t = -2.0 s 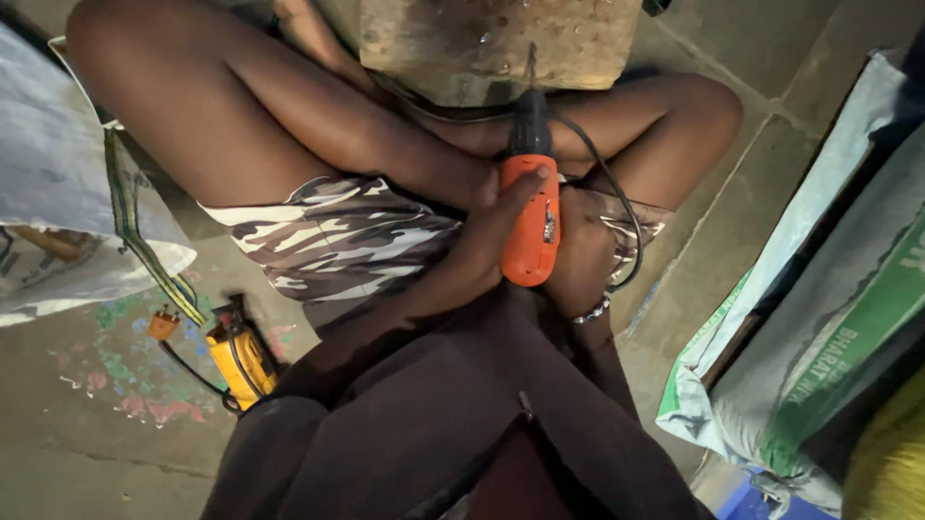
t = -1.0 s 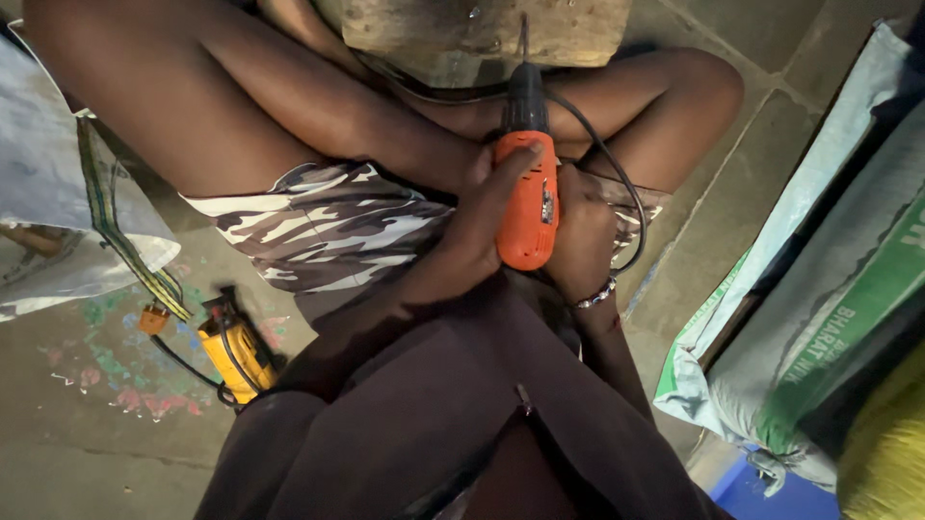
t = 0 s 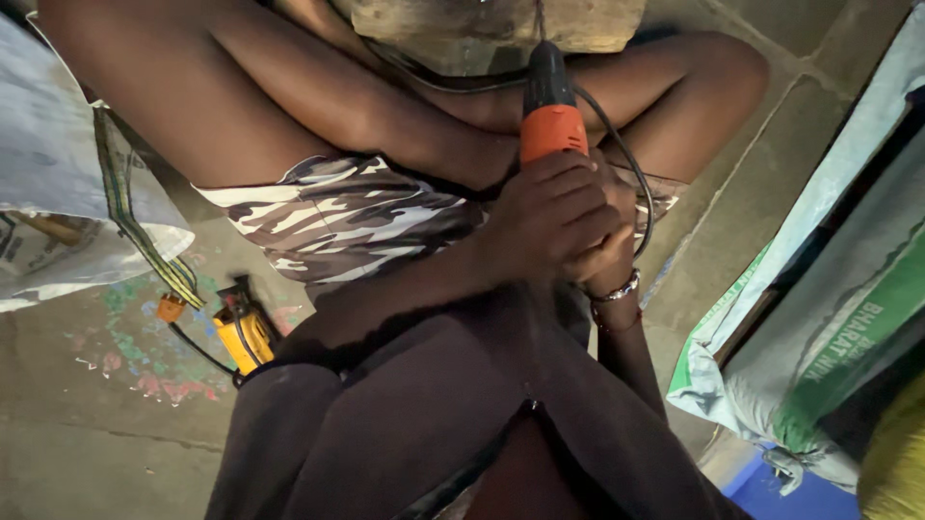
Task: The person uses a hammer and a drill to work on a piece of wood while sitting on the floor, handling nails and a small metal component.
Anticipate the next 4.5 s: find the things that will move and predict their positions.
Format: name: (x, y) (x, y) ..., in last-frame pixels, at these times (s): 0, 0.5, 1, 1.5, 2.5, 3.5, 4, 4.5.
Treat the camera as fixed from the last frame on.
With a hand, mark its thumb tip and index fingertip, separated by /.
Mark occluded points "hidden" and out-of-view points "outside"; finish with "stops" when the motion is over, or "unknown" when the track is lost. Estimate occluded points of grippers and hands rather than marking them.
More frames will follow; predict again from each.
orange electric drill: (554, 144) (563, 140) (561, 132) (566, 127) (567, 115) stops
left hand: (609, 250)/(615, 219) (616, 229)/(617, 200) (630, 238)/(638, 209) (642, 216)/(653, 195) (649, 211)/(644, 197) (676, 188)/(652, 191) (679, 188)/(649, 195) (667, 194)/(647, 194)
right hand: (546, 196)/(563, 176) (562, 224)/(578, 185) (619, 217)/(604, 184) (613, 205)/(617, 193) (623, 198)/(628, 191) (629, 174)/(614, 172) (583, 186)/(623, 174) (587, 185)/(628, 178)

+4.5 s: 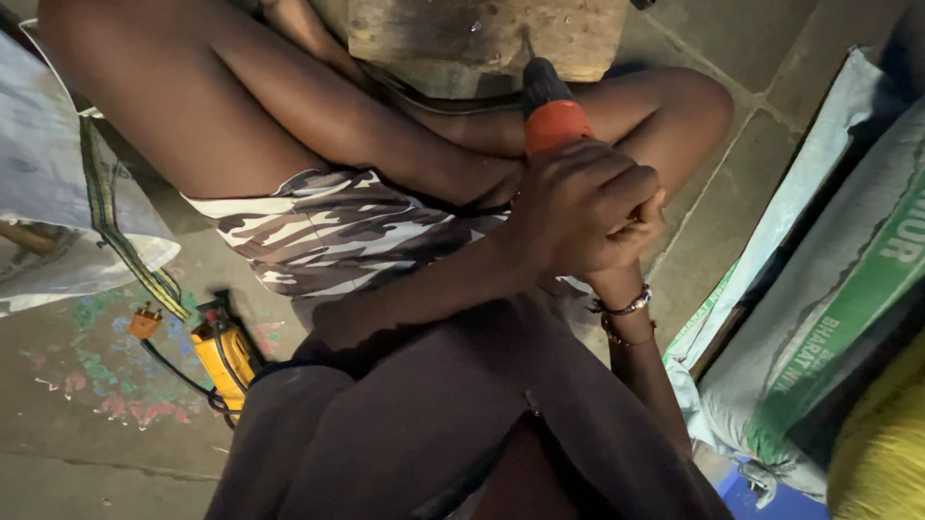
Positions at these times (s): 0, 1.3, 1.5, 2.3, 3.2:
right hand: (572, 196)/(610, 190) (586, 184)/(605, 188) (590, 188)/(610, 191) (597, 194)/(610, 197) (603, 185)/(620, 192)

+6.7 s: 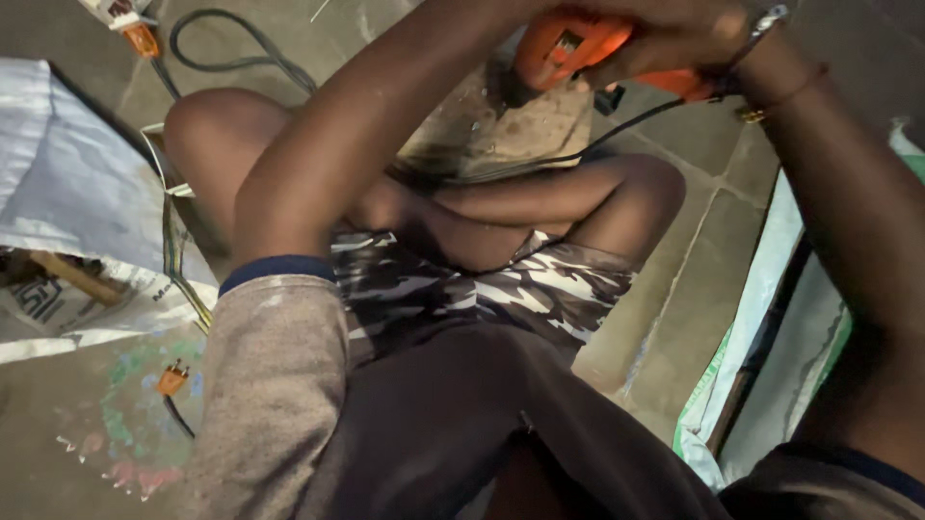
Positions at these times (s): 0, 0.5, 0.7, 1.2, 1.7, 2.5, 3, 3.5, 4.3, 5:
orange electric drill: (571, 46) (558, 61) (556, 71) (545, 78) stops
left hand: (636, 109)/(695, 27) (619, 82)/outside (622, 82)/outside (612, 87)/outside (602, 82)/outside (606, 88)/outside stops
right hand: (595, 91)/(560, 17) (594, 97)/(577, 61) (595, 98)/(586, 67) (588, 102)/(581, 72) (595, 100)/(596, 81) (593, 103)/(578, 78) (583, 103)/(582, 69) (579, 104)/(572, 61) (577, 99)/(582, 61) (601, 94)/(580, 73)

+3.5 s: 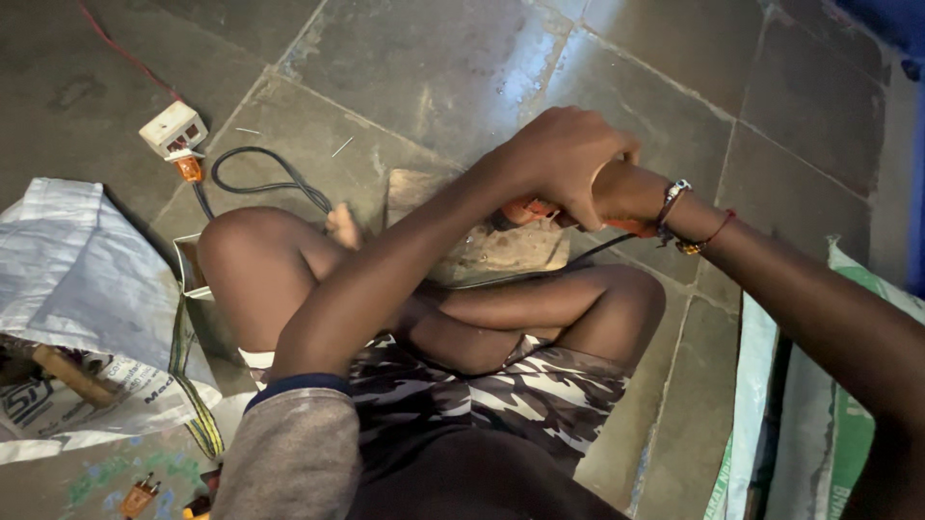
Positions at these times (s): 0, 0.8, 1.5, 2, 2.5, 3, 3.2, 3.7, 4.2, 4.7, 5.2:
orange electric drill: (532, 209) (532, 211) (533, 210) (570, 185) (652, 195) (656, 183) (739, 173) (658, 195) (645, 207) (642, 213) (610, 231)
left hand: (585, 222)/(626, 159) (583, 225)/(627, 156) (587, 224)/(625, 157) (529, 131)/(542, 116) (415, 284)/(418, 274) (505, 283)/(514, 245) (429, 242)/(435, 230) (414, 262)/(417, 251) (411, 262)/(413, 250) (409, 260)/(411, 247) (372, 306)/(365, 287)
right hand: (564, 229)/(556, 194) (561, 224)/(564, 194) (582, 221)/(563, 204) (577, 228)/(554, 193) (620, 241)/(659, 155) (667, 195)/(726, 140) (760, 184)/(824, 144) (678, 216)/(680, 172) (669, 217)/(653, 181) (665, 226)/(651, 189) (534, 254)/(537, 211)

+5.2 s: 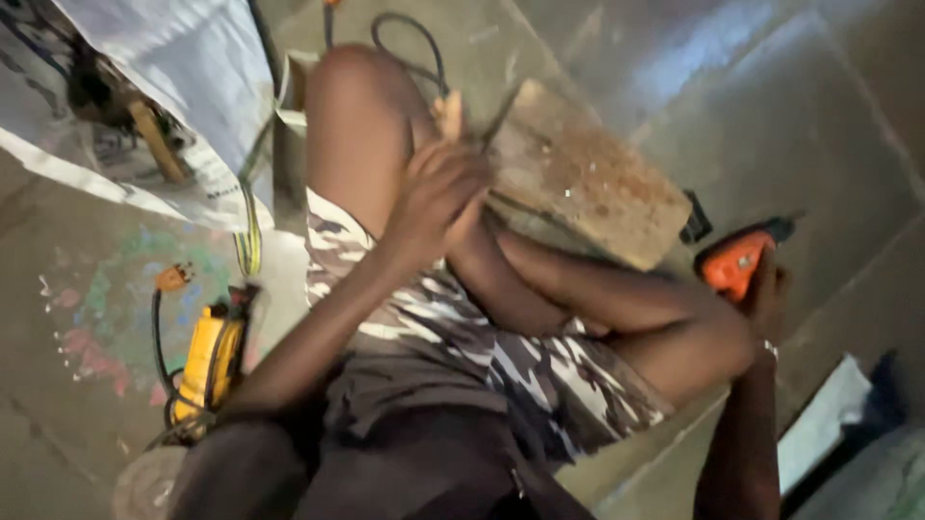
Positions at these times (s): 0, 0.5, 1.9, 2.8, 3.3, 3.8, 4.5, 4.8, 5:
hammer with wooden handle: (155, 139) (131, 133) (611, 331) (597, 237) (601, 245) (591, 241) (573, 229) (604, 246) (615, 234)
left hand: (481, 196)/(487, 174) (84, 96)/(85, 87) (375, 169)/(363, 173) (146, 38)/(128, 4) outside outside outside (186, 75)/(180, 29) (457, 120)/(484, 93)
right hand: (644, 242)/(678, 200) (427, 126)/(420, 109) (581, 300)/(605, 269) (582, 239)/(589, 235) (587, 249)/(589, 249) (575, 252)/(573, 250) (562, 241)/(561, 239) (588, 252)/(587, 244) (606, 259)/(612, 250)

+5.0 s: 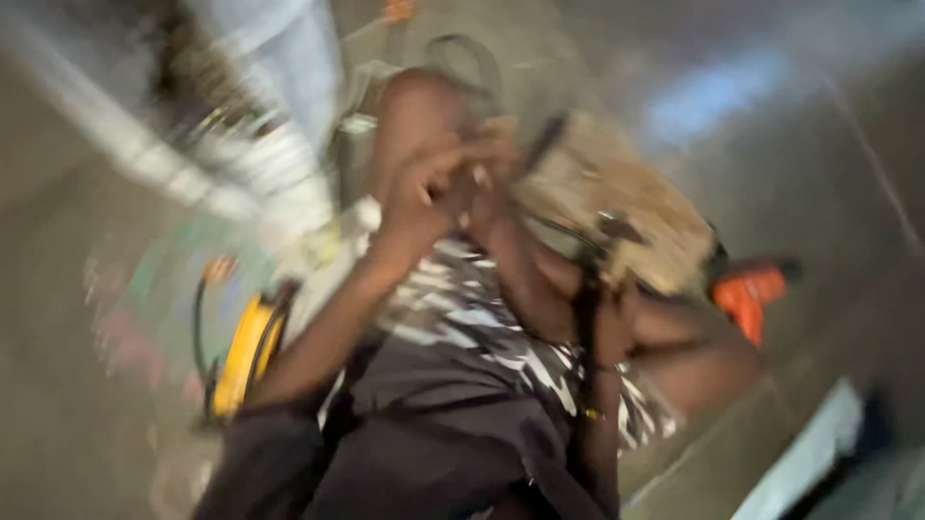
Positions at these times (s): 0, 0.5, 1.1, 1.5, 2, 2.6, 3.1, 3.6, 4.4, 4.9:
hammer with wooden handle: (614, 260) (661, 283) (664, 276) (666, 277) (669, 276) (671, 247) (679, 249) (704, 249) (672, 249) (684, 250)
small metal nail: hidden (631, 173) (654, 216) (654, 217) (648, 220) (642, 217) (632, 213) (587, 178) stops
left hand: (472, 168)/(496, 143) (625, 177)/(635, 158) (651, 220)/(652, 215) (650, 223)/(649, 217) (650, 219)/(648, 214) (641, 220)/(641, 209) (634, 219)/(635, 210) unknown
right hand: (608, 284)/(612, 275) (648, 293)/(649, 285) (650, 300)/(650, 283) (651, 299)/(659, 278) (655, 296)/(655, 282) (669, 268)/(683, 255) (668, 271)/(683, 258) (679, 279)/(697, 266) (665, 272)/(684, 255) (672, 280)/(692, 262)

